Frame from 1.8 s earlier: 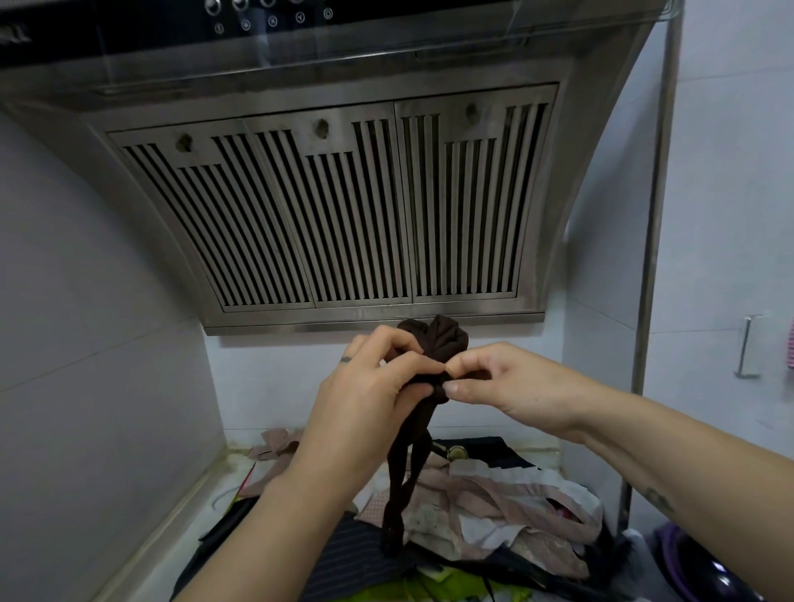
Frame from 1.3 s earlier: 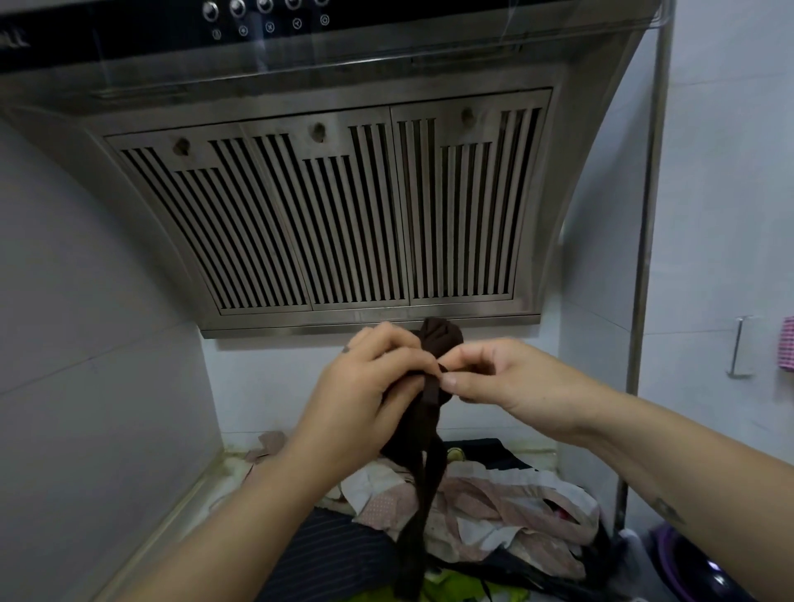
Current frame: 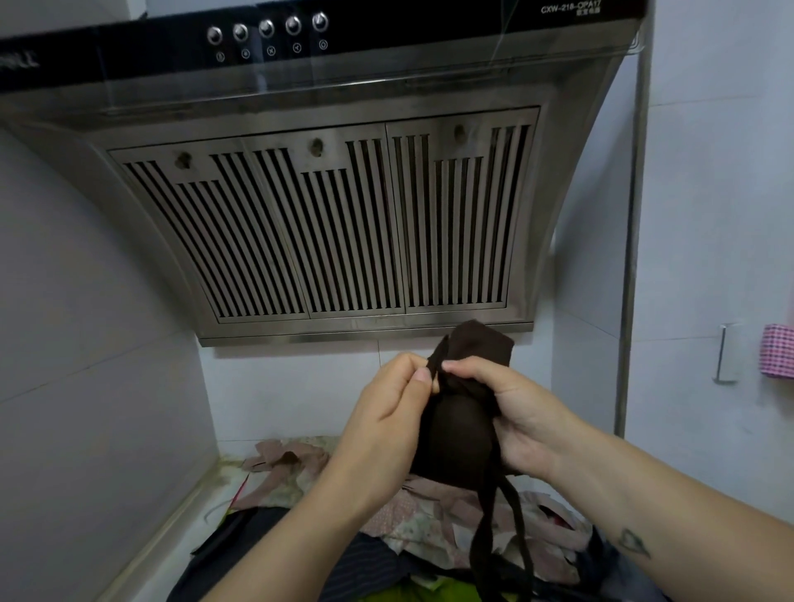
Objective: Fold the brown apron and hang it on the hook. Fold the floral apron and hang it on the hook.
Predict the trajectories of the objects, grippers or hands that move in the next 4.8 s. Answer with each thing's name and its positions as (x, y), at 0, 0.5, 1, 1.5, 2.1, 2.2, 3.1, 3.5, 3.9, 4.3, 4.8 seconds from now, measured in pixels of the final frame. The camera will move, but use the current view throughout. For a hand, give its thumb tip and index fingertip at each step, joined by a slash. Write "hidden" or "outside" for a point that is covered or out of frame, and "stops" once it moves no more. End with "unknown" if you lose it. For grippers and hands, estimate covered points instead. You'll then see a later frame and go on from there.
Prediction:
brown apron: (462, 407) (462, 397) (464, 392) (665, 376) outside outside outside outside outside hidden hidden
left hand: (429, 366)/(439, 398) (452, 355)/(433, 341) (452, 365)/(437, 337) (628, 373)/(575, 309) outside outside outside outside outside (574, 527)/(575, 522) outside
right hand: (436, 371)/(420, 376) (434, 340)/(425, 347) (497, 428)/(503, 439) (728, 328)/(733, 344) outside outside outside outside outside (620, 515)/(605, 514) (464, 586)/(467, 592)

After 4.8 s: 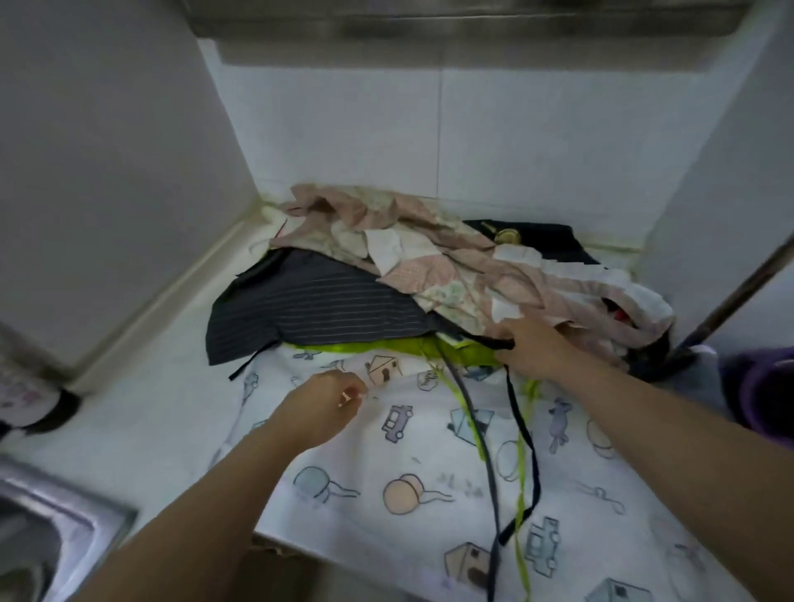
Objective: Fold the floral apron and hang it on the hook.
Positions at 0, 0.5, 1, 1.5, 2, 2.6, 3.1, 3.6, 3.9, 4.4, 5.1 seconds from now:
floral apron with pink trim: (453, 271) (427, 225) (424, 185) (400, 148) (365, 108) (409, 176) (406, 192) (412, 73) (420, 305) (365, 289) (387, 296)
left hand: (357, 392)/(365, 389) (341, 309)/(349, 281) (470, 4)/outside outside unknown
right hand: (482, 355)/(484, 360) (490, 215)/(488, 213) outside (440, 187)/(442, 117) (466, 112)/(464, 112) (570, 81)/(627, 92) outside outside (626, 212)/(624, 220) outside (606, 149)/(626, 134)

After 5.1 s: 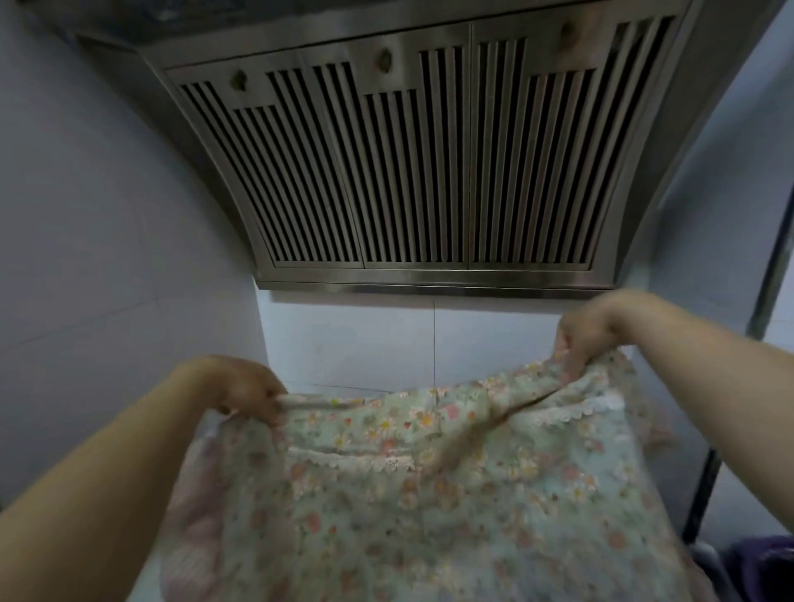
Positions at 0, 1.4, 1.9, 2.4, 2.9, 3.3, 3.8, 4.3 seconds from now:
floral apron with pink trim: (428, 503) outside outside outside (443, 593) (445, 593) (439, 582) (436, 571)
left hand: (291, 423)/(278, 427) outside (331, 543)/(311, 526) (337, 488)/(337, 511) (369, 463)/(345, 442) (368, 460)/(366, 473) (361, 451)/(367, 469) (401, 474)/(395, 451)
right hand: (570, 385)/(579, 378) outside (488, 527)/(513, 502) (450, 496)/(460, 512) (478, 479)/(476, 474) (451, 481)/(453, 477) (461, 458)/(465, 455) (455, 471)/(469, 438)

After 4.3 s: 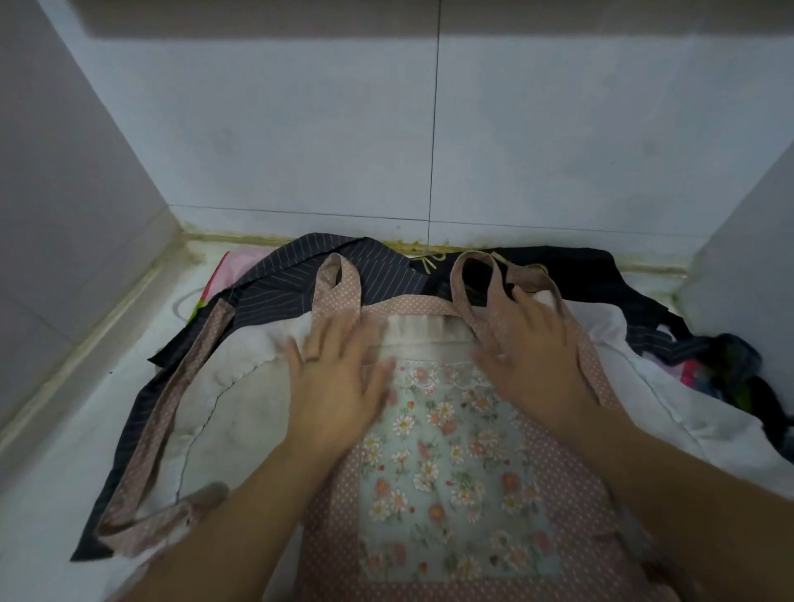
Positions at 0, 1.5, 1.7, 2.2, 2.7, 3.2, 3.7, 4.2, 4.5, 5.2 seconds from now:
floral apron with pink trim: (444, 478) (418, 545) (422, 540) (437, 553) (454, 568) (467, 577) (466, 559) (450, 526) (447, 534) (453, 552)
left hand: (387, 355)/(375, 317) outside outside outside/(464, 601) outside/(498, 601) outside/(498, 593) outside/(509, 594) outside outside outside
right hand: (471, 342)/(494, 289) outside outside outside/(590, 544) (782, 562)/(788, 589) (770, 581)/outside outside outside outside/(627, 598) (738, 598)/(656, 536)

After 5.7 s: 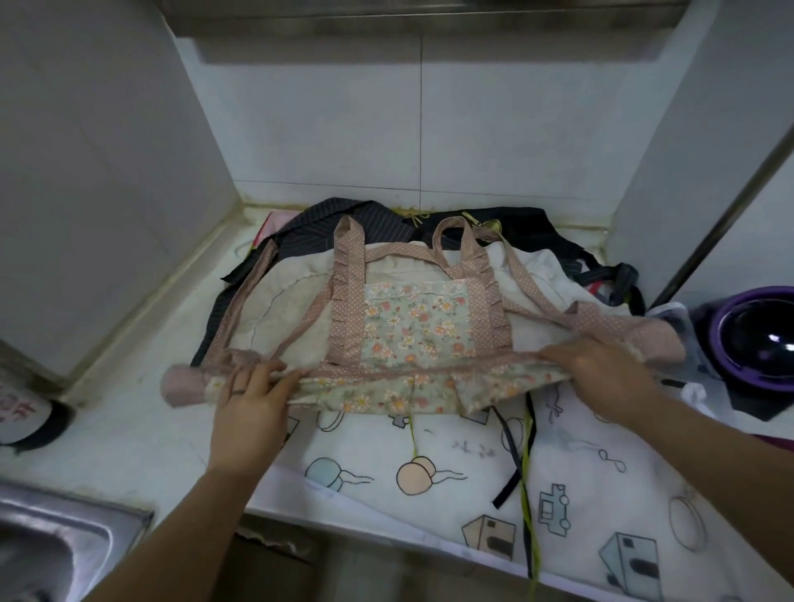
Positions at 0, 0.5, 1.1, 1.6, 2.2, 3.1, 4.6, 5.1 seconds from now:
floral apron with pink trim: (416, 354) (433, 399) (420, 362) (425, 367) (427, 366) (419, 368) (412, 377) (416, 376)
left hand: (277, 401)/(293, 373) (268, 397)/(264, 405) (315, 313)/(321, 295) (412, 362)/(403, 331) (415, 361)/(403, 332) (358, 350)/(339, 322) (323, 290)/(322, 279) (386, 353)/(373, 320)
right hand: (594, 394)/(545, 367) (628, 379)/(620, 369) (541, 303)/(526, 303) (564, 254)/(561, 270) (586, 272)/(579, 259) (477, 298)/(483, 304) (441, 289)/(442, 279) (460, 330)/(461, 300)

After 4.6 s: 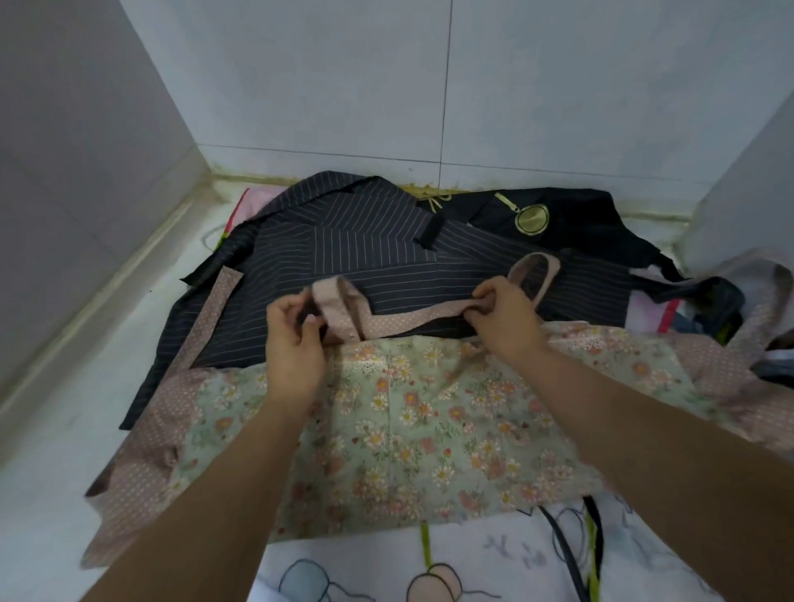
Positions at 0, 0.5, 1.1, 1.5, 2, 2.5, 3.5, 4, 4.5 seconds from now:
floral apron with pink trim: (428, 428) (434, 428) (441, 425) (437, 418) (431, 469) (447, 465) (451, 472) (435, 474) (435, 466)
left hand: (308, 313)/(307, 297) (393, 399)/(377, 346) (336, 536)/(352, 458) (262, 490)/(302, 449) (225, 443)/(222, 449) (467, 508)/(480, 456) (464, 487)/(446, 429) (271, 484)/(255, 425) (379, 532)/(401, 487)
right hand: (469, 308)/(470, 293) (495, 371)/(495, 322) (550, 508)/(496, 442) (597, 452)/(554, 435) (594, 444)/(609, 460) (580, 431)/(601, 442) (488, 527)/(459, 467) (486, 517)/(456, 457) (483, 514)/(457, 454)

